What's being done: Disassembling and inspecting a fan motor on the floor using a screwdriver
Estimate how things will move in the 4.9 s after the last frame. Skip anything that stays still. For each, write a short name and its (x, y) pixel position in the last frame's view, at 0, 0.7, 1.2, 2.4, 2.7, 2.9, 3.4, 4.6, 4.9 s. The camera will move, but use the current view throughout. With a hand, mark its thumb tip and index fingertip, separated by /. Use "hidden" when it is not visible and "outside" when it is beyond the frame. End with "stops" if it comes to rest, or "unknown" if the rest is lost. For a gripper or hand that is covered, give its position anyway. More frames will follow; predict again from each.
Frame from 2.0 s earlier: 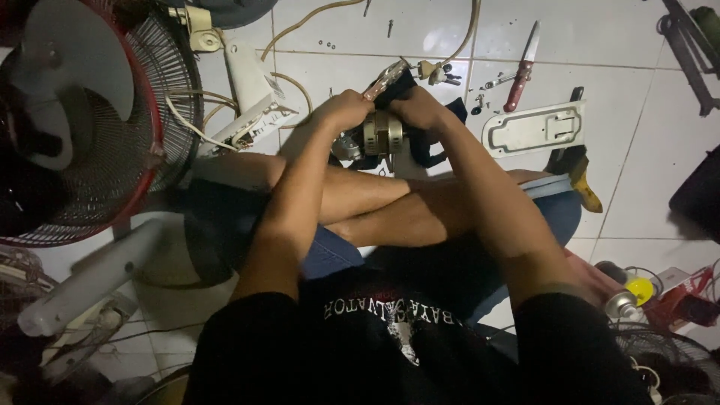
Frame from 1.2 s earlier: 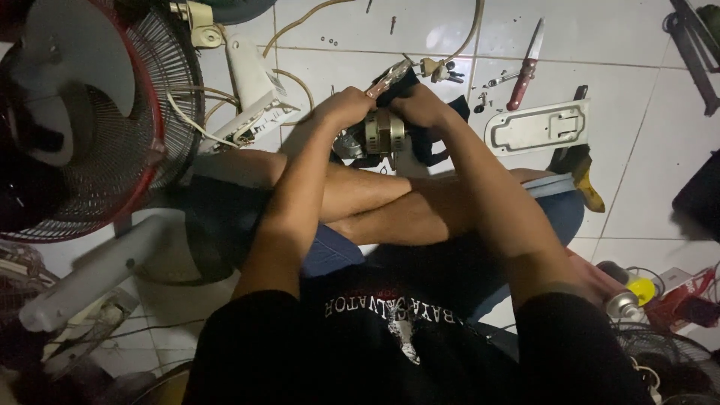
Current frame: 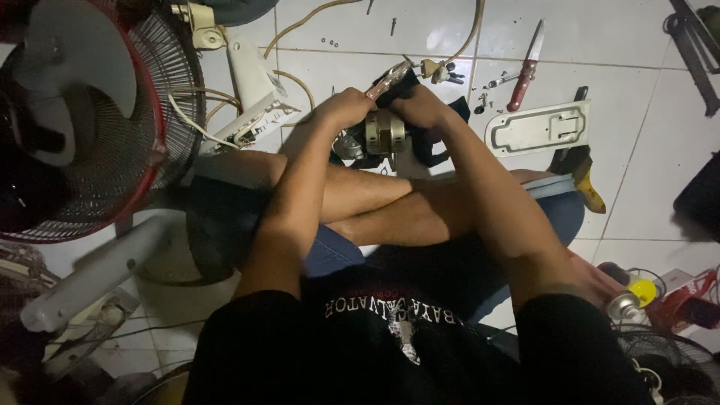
clear and orange screwdriver: (377, 90) (374, 87) (379, 87) (348, 34) (362, 52) (364, 59) (365, 69) stops
fan motor stator housing with copper coils: (375, 134) (374, 134) (375, 132) (372, 132) (371, 128) (369, 130) (374, 118) (378, 126) (378, 126)
left hand: (374, 99)/(364, 108) (373, 99)/(368, 111) (375, 99)/(367, 108) (343, 59)/(340, 52) (356, 66)/(355, 63) (356, 70)/(355, 69) (392, 128)/(378, 95) (386, 93)/(387, 65) (384, 85)/(388, 71)
right hand: (389, 107)/(392, 111) (390, 106)/(395, 111) (393, 106)/(394, 108) (395, 108)/(398, 113) (391, 103)/(396, 108) (384, 106)/(393, 109) (387, 96)/(403, 99) (405, 71)/(401, 86) (405, 72)/(397, 82)

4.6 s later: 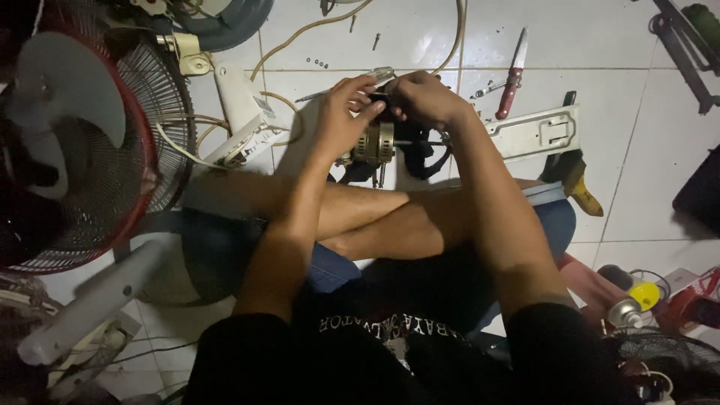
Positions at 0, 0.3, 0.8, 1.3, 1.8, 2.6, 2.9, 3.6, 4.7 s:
fan motor front cover with rotor and shaft: (387, 142) (387, 142) (387, 142) (387, 142) (387, 142) (387, 142) (387, 142) (391, 141) (403, 159)
long motor screw: (379, 93) (379, 94) (361, 86) (363, 44) (373, 46) stops
left hand: (378, 110)/(376, 83) (374, 102)/(377, 89) (357, 89)/(358, 81) (363, 53)/(360, 50) (346, 127)/(345, 113) (353, 103)/(359, 84) (354, 100)/(357, 83) (361, 161)/(373, 102) (355, 173)/(374, 125)
right hand: (395, 88)/(392, 102) (395, 89)/(387, 99) (402, 78)/(393, 82) (447, 62)/(445, 64) (421, 93)/(426, 91) (404, 72)/(404, 68) (413, 48)/(416, 52) (409, 148)/(406, 102) (408, 175)/(402, 129)

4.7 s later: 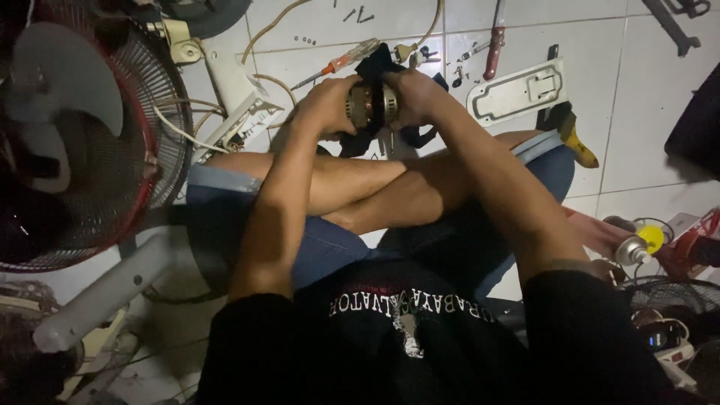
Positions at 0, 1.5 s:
fan motor stator housing with copper coils: (356, 107) (360, 72)
fan motor front cover with rotor and shaft: (390, 105) (477, 37)
left hand: (346, 133)/(359, 82) (355, 107)/(353, 42)
right hand: (399, 130)/(387, 84) (471, 83)/(462, 15)

